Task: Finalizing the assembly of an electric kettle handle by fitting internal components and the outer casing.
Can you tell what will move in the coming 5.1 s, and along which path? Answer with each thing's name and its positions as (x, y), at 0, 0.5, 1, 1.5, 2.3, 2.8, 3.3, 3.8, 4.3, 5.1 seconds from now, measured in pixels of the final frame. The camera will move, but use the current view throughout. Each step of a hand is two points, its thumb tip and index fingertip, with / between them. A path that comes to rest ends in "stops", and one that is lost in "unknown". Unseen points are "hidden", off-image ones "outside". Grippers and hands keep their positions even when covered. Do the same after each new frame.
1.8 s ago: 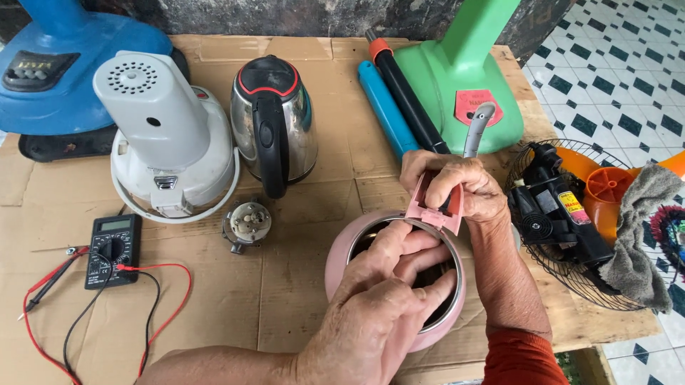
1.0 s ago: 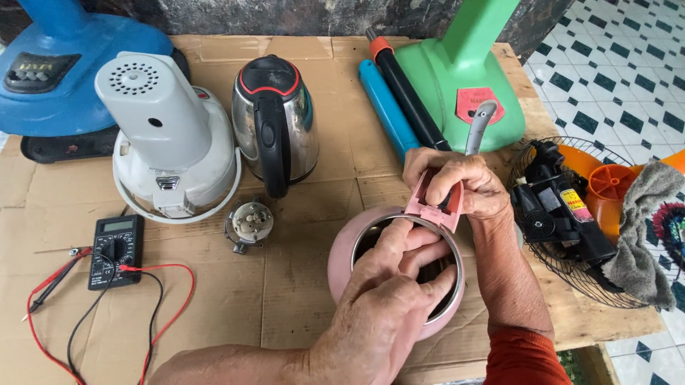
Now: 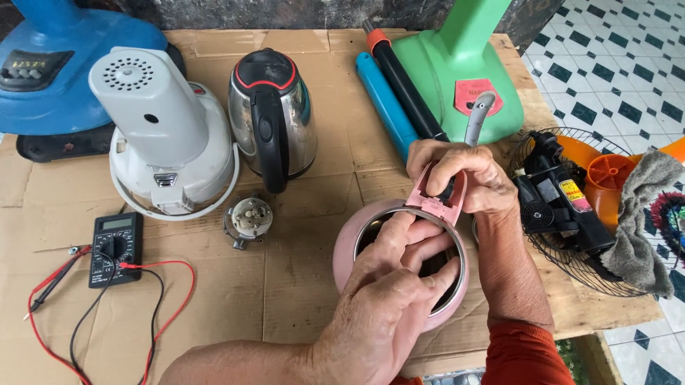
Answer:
pink kettle body: (400, 266) (395, 261) (383, 242) (359, 212) (343, 220) (316, 230) (301, 241) (307, 241) (317, 229) (323, 234)
pink inner handle with switch: (439, 192) (436, 195) (430, 202) (411, 217) (436, 192) (460, 176) (435, 181) (427, 197) (380, 230) (390, 246)
left hand: (430, 285)/(447, 217) (426, 287)/(446, 211) (411, 271)/(420, 200) (396, 238)/(386, 225) (348, 250)/(343, 226) (297, 255)/(292, 227) (293, 274)/(297, 257) (311, 270)/(327, 238) (353, 249)/(355, 218) (367, 260)/(364, 239)
right hand: (466, 201)/(433, 197) (465, 208)/(434, 202) (447, 225)/(419, 205) (406, 243)/(393, 213) (429, 208)/(447, 171) (518, 152)/(496, 143) (481, 158)/(471, 144) (460, 181)/(456, 165) (373, 251)/(374, 216) (379, 261)/(385, 232)

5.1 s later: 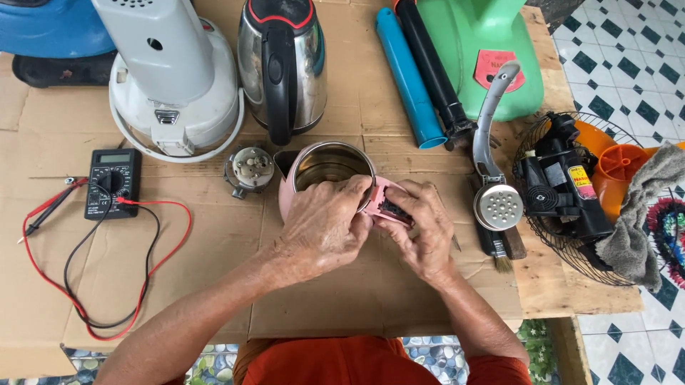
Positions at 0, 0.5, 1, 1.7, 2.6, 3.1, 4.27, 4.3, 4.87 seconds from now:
pink kettle body: (325, 187) (324, 190) (316, 186) (341, 194) (366, 215) (387, 227) (352, 182) stops
pink inner handle with switch: (392, 206) (387, 209) (377, 208) (383, 204) (412, 271) (415, 294) (396, 220) stops
grey kettle lid with curved handle cover: (485, 160) (485, 160) (485, 160) (485, 160) (485, 160) (485, 160) (485, 160) (485, 160) (535, 146)
left hand: (367, 217)/(366, 197) (368, 222)/(366, 191) (365, 219)/(370, 180) (357, 210)/(357, 162) (378, 264)/(399, 213) (383, 284)/(399, 245) (368, 220)/(363, 208) (368, 220)/(362, 208) (360, 215)/(357, 209)
right hand: (379, 220)/(388, 191) (398, 231)/(387, 193) (376, 224)/(389, 177) (482, 181)/(469, 164) (418, 246)/(403, 225) (418, 265)/(411, 256) (471, 195)/(491, 158) (471, 195)/(491, 159) (521, 172)/(540, 148)

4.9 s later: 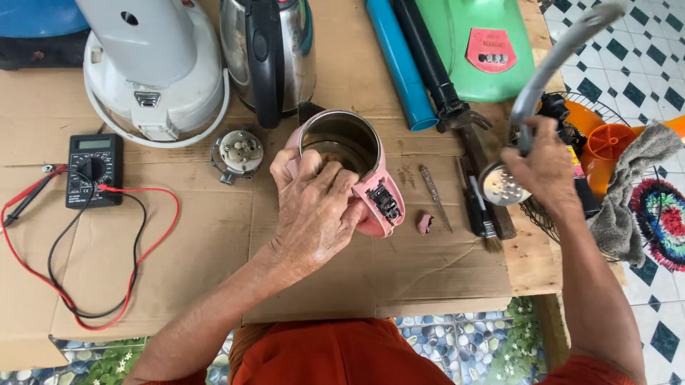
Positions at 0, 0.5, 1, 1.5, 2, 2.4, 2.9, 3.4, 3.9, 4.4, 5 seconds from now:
pink kettle body: (338, 160) (336, 164) (320, 192) stops
pink inner handle with switch: (382, 201) (381, 202) (366, 215) (366, 215) (366, 215) (366, 215) (366, 215) (366, 215) (366, 215) (366, 215) (374, 214)
grey kettle lid with curved handle cover: (524, 112) (506, 117) (408, 105) hidden (393, 191) (384, 182) (393, 197) (390, 204) (384, 203) (388, 207) (390, 206)
left hand: (349, 195)/(346, 188) (353, 209)/(349, 173) (356, 182)/(327, 68) (333, 179)/(364, 89) (321, 183)/(381, 116) (303, 169)/(369, 108) (299, 172)/(370, 118) (298, 179)/(366, 127) (318, 196)/(376, 127) (355, 207)/(369, 135) (368, 223)/(383, 151)
right hand: (510, 152)/(530, 127) (525, 116)/(584, 52) (431, 125)/(497, 33) (528, 201)/(564, 129) (485, 254)/(513, 220) (441, 255)/(468, 226) (429, 272)/(457, 234) (433, 281)/(459, 243) (410, 274)/(436, 263) (434, 267)/(436, 240) (379, 254)/(380, 212)

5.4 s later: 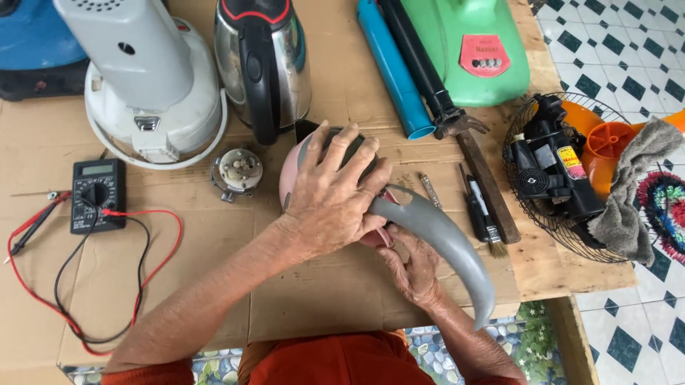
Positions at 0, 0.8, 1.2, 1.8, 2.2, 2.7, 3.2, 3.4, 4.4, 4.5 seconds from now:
pink kettle body: (326, 184) (332, 176) (331, 176) (342, 176) (327, 174) (345, 172) (338, 180) (337, 181) stops
pink inner handle with switch: (381, 231) (389, 216) (387, 215) (408, 214) (382, 205) (408, 205) (396, 219) (389, 220) (379, 222) (380, 219)
grey kettle lid with curved handle cover: (407, 209) (396, 213) (398, 211) (386, 212) (385, 208) (384, 202) (382, 200) stops
left hand: (382, 209)/(385, 161) (389, 230)/(381, 164) (401, 208)/(387, 155) (402, 225)/(385, 152) (395, 206)/(380, 157) (384, 214)/(371, 145) (389, 205)/(362, 146) (381, 206)/(341, 153) (369, 208)/(342, 154) (378, 209)/(356, 154)
right hand: (381, 250)/(390, 232) (414, 242)/(391, 212) (516, 247)/(442, 212) (414, 241)/(420, 253) (396, 256)/(425, 230) (462, 278)/(506, 186) (558, 58)/(598, 59) (405, 158)/(417, 164) (346, 128)/(317, 76) (384, 248)/(393, 172)

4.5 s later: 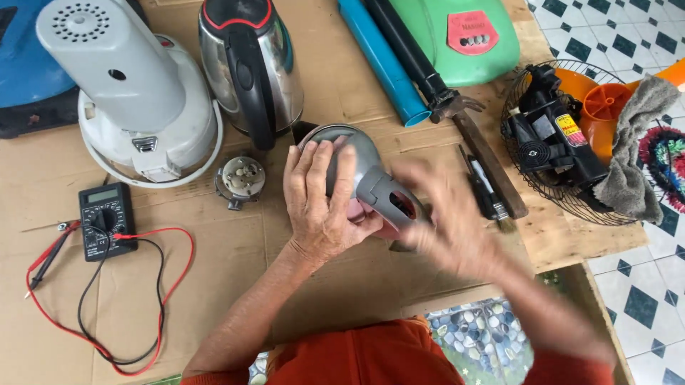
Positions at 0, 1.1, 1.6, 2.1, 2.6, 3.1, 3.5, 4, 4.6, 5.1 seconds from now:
pink kettle body: (336, 186) (339, 185) (334, 185) (338, 189) (339, 187) (336, 184) (336, 186) (338, 188) (333, 198) (334, 200)
left hand: (383, 202)/(354, 151) (373, 199)/(369, 157) (390, 206)/(358, 153) (389, 221)/(365, 165) (381, 199)/(370, 164) (382, 204)/(367, 162) (379, 201)/(370, 161) (375, 217)/(373, 158) (375, 159)/(379, 141) (368, 162)/(373, 147)
right hand: (393, 240)/(393, 164) (405, 245)/(420, 206) (405, 215)/(395, 163) (393, 254)/(408, 217) (398, 250)/(407, 214) (402, 234)/(405, 198) (399, 241)/(393, 215) (406, 234)/(398, 209) (414, 225)/(399, 207) (418, 233)/(413, 196)

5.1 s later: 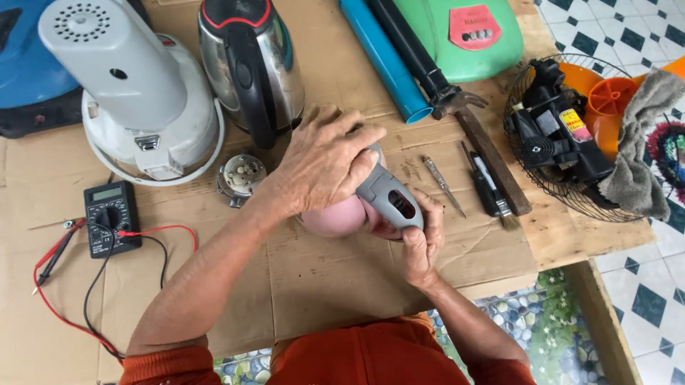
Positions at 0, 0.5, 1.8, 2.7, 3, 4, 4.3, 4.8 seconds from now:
pink kettle body: (338, 196) (335, 198) (345, 198) (340, 201) (326, 195) (326, 158) (329, 153) (333, 144)
pink inner handle with switch: (390, 217) (382, 218) (383, 223) (378, 207) (363, 173) (362, 121) (365, 116) (377, 104)
grey kettle lid with curved handle cover: (381, 188) (375, 188) (395, 199) (408, 181) (387, 136) (372, 23) outside outside
left hand: (373, 157)/(378, 142) (365, 152)/(375, 145) (361, 202)/(377, 143) (364, 194)/(360, 129) (344, 163)/(332, 102) (324, 88)/(319, 90) (318, 71)/(322, 79) (328, 44)/(323, 66)
right hand: (423, 229)/(418, 192) (385, 229)/(411, 190) (383, 217)/(391, 176) (382, 232)/(405, 175) (364, 198)/(385, 151) (358, 129)/(362, 86) (353, 116)/(363, 78) (360, 90)/(362, 62)

